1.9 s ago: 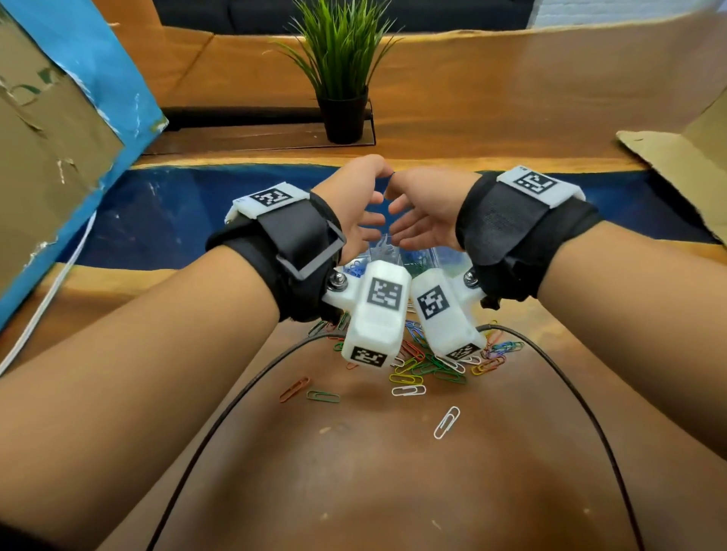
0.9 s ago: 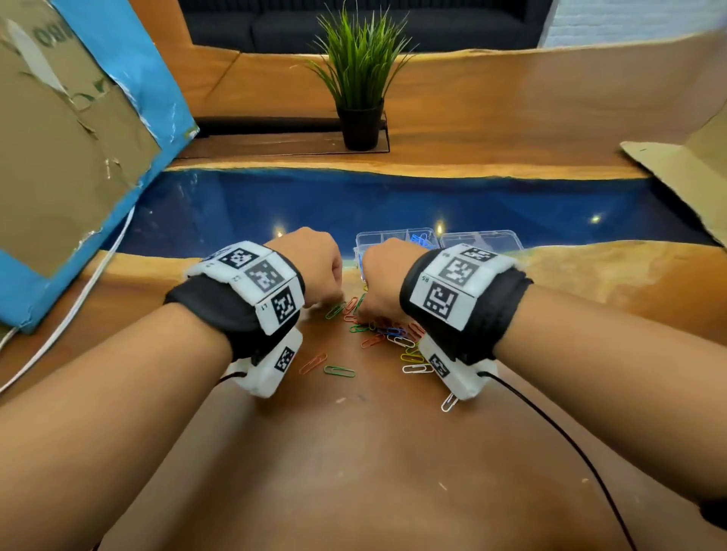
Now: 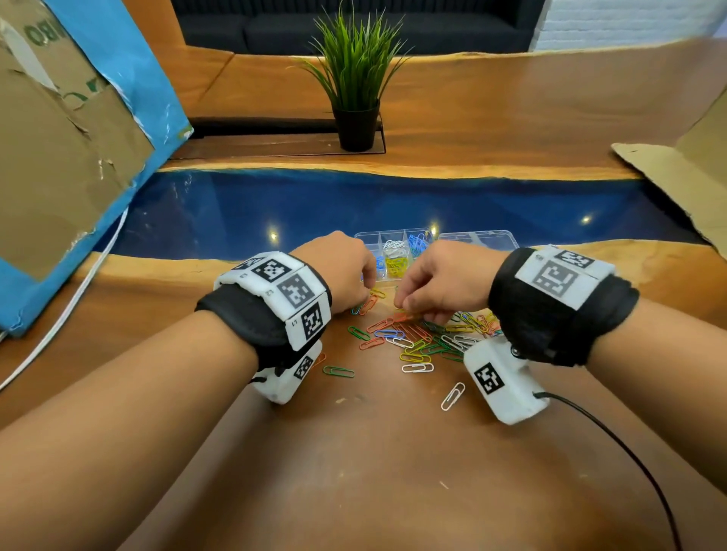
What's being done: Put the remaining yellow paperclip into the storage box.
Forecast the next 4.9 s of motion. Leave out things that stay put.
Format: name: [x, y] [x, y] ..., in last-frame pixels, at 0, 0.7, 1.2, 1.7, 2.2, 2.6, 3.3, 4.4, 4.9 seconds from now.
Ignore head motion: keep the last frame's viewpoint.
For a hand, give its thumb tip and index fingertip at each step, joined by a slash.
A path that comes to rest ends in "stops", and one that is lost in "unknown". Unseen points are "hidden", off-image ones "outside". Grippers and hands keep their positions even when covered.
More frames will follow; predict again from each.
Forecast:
bunch of yellow paperclips: hidden [479, 290] [495, 291] [510, 292] hidden hidden hidden [445, 254] [428, 236]
small bunch of yellow paperclips: hidden hidden hidden hidden hidden hidden [410, 309] hidden [382, 227]
left hand: [368, 286]/[375, 285] [377, 297]/[369, 301] [375, 298]/[372, 306] [386, 306]/[377, 302] [386, 312]/[367, 309] [383, 315]/[364, 310] [407, 298]/[424, 299] [392, 287]/[389, 277] [363, 245]/[368, 237]
right hand: [408, 304]/[397, 310] [466, 269]/[458, 269] [453, 318]/[457, 324] [482, 278]/[487, 281] [462, 326]/[475, 322] [468, 317]/[473, 318] [460, 324]/[476, 322] [427, 239]/[414, 239] [410, 217]/[402, 230]

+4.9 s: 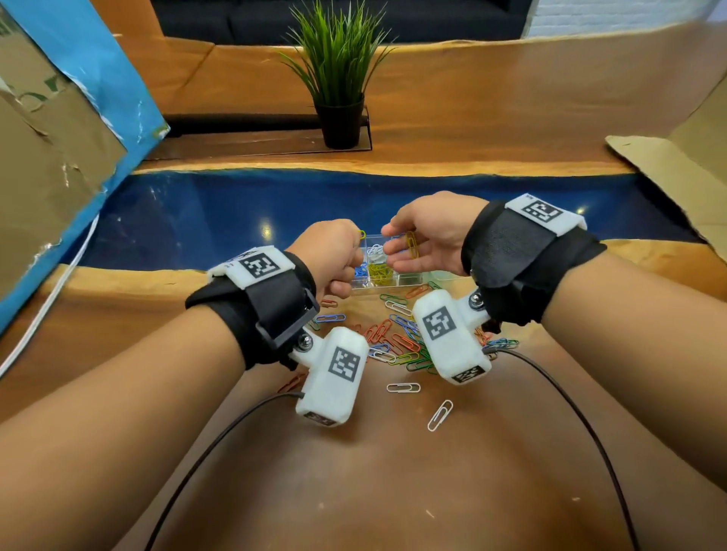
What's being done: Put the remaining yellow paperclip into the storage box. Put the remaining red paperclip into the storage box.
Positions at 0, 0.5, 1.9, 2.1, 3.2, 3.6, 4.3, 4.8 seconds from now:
bunch of yellow paperclips: [412, 244] [381, 269] stops
small bunch of yellow paperclips: [362, 236] [381, 272] [381, 272] [381, 272] hidden hidden hidden hidden
bunch of red paperclips: hidden hidden hidden hidden hidden hidden [356, 320] [329, 348]
left hand: [344, 254]/[349, 247] [379, 254]/[383, 257] [364, 231]/[381, 216] [362, 231]/[377, 220] [326, 323]/[320, 323] [369, 322]/[356, 317] [345, 318]/[341, 325] [295, 335]/[295, 329]
right hand: [393, 223]/[385, 237] [375, 240]/[379, 247] [379, 253]/[398, 252] [366, 235]/[382, 243] [384, 255]/[376, 265] [368, 329]/[371, 330] [425, 264]/[425, 274] [391, 333]/[399, 336]

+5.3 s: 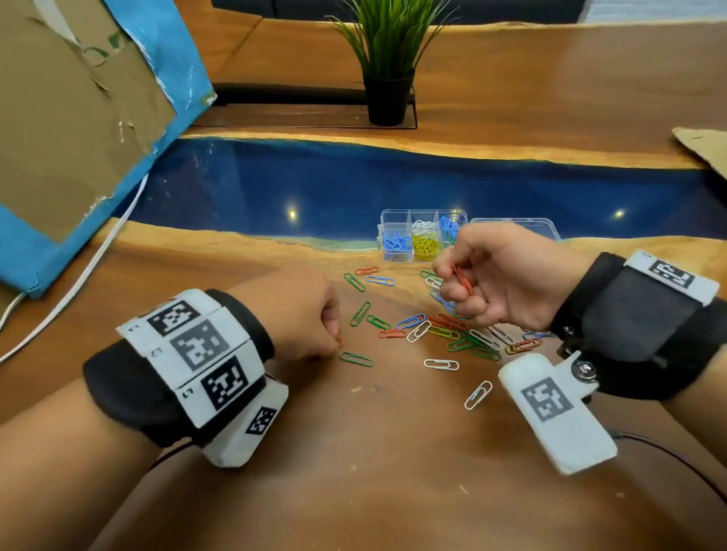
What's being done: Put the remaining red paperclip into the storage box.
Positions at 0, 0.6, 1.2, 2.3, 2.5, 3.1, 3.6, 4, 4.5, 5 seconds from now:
bunch of red paperclips: [462, 279] hidden hidden [445, 209] [435, 197] [398, 221] [391, 229] stops
bunch of red paperclips: [340, 342] hidden hidden [369, 214] [373, 208] [393, 223] [390, 229] stops
left hand: [344, 340]/[337, 338] [369, 298]/[363, 303] [404, 318]/[400, 316] [394, 189]/[407, 202] [407, 158]/[405, 197] [422, 148]/[410, 178] [360, 240]/[364, 248] [370, 261]/[360, 258] [365, 272]/[361, 269] [411, 253]/[416, 261]
right hand: [446, 260]/[450, 272] [448, 287]/[461, 304] [421, 313]/[449, 298] [436, 198]/[406, 196] [420, 182]/[410, 188] [408, 183]/[400, 201] [398, 247]/[399, 260] [447, 258]/[448, 272] [459, 264]/[453, 267] [456, 291]/[468, 291]

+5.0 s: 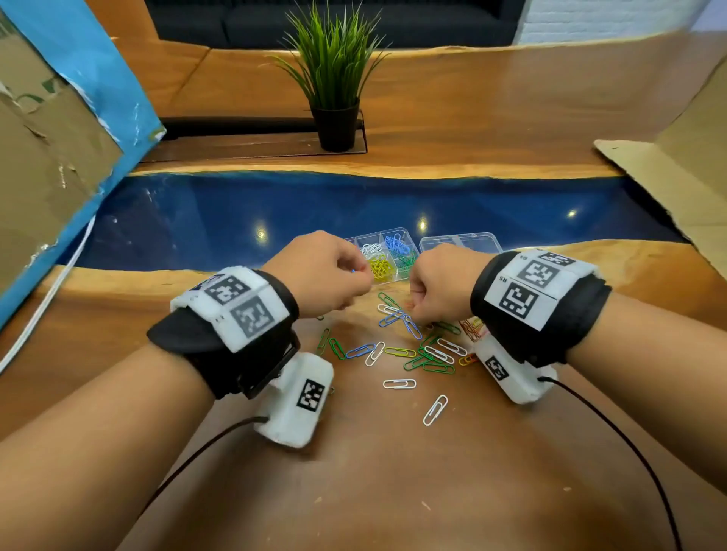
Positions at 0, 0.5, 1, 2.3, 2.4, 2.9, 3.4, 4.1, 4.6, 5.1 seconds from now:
small bunch of red paperclips: hidden hidden hidden hidden hidden hidden hidden [505, 293] [377, 238] [363, 244]
left hand: [361, 280]/[367, 286] [460, 301]/[439, 300] [477, 318]/[477, 319] [420, 290]/[432, 282] [413, 290]/[426, 284] [405, 293]/[416, 293] [467, 320]/[475, 314] [461, 305]/[446, 303] [335, 240]/[354, 232] [347, 188]/[350, 206]
right hand: [410, 310]/[421, 308] [491, 281]/[498, 281] [489, 326]/[482, 324] [492, 326]/[478, 312] [474, 340]/[480, 324] [479, 329]/[462, 344] [476, 342]/[479, 349] [498, 286]/[474, 284] [361, 223]/[351, 225] [348, 209]/[346, 222]

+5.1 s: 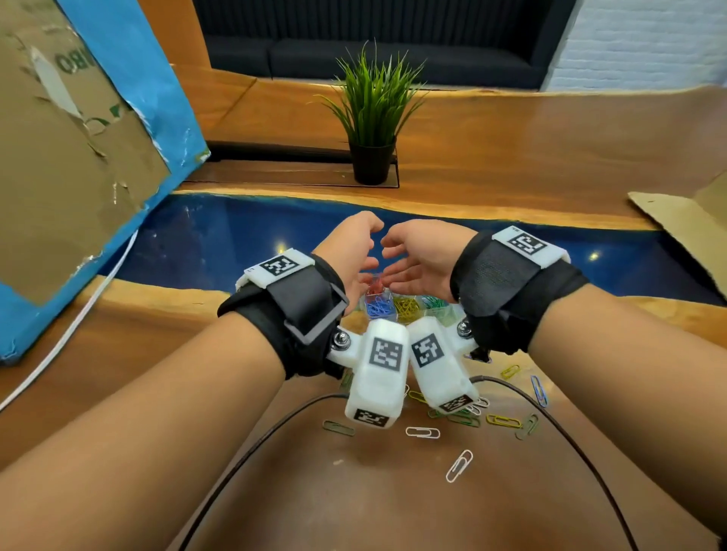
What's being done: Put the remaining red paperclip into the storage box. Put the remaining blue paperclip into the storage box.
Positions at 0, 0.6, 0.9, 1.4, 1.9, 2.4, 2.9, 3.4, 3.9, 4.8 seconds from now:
small bunch of red paperclips: [396, 284] [379, 291] [379, 291] [379, 291] [379, 291] hidden hidden hidden hidden hidden
small bunch of blue paperclips: hidden hidden hidden hidden hidden hidden [353, 345] [379, 339] [406, 333] hidden
left hand: [384, 228]/[383, 243] [374, 282]/[384, 292] [358, 327]/[358, 324] [362, 334]/[352, 330] [357, 328]/[351, 324] [372, 334]/[365, 332] [385, 334]/[381, 336] [386, 381]/[380, 379] [428, 326]/[425, 338] [534, 354]/[532, 360]
right hand: [382, 247]/[379, 259] [396, 288]/[390, 298] [405, 345]/[396, 351] [406, 363]/[417, 370] [455, 334]/[434, 337] [422, 377]/[448, 371] [416, 366]/[403, 359] [418, 366]/[432, 372] [478, 313]/[488, 315] [561, 306]/[595, 321]

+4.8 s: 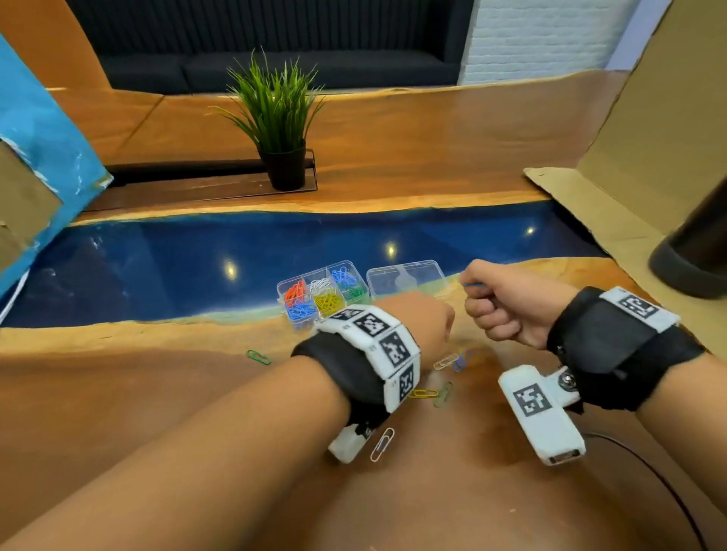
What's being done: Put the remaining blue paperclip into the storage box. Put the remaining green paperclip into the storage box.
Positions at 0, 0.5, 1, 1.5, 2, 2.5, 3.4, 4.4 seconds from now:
bunch of blue paperclips: hidden [498, 310] [488, 304] [370, 257] [343, 280] stops
small bunch of blue paperclips: hidden hidden hidden [328, 271] [342, 280] stops
left hand: [441, 326]/[443, 332] [478, 346]/[473, 337] [474, 329]/[464, 337] [337, 252]/[345, 251] [350, 217]/[352, 229] [331, 245]/[327, 237] [298, 337]/[299, 284] [324, 310]/[322, 292]
right hand: [457, 278]/[482, 286] [482, 295]/[474, 304] [457, 290]/[449, 295] [345, 241]/[337, 250] [341, 231]/[348, 247] [350, 269]/[359, 273] [331, 267]/[348, 264] [367, 317]/[362, 316]

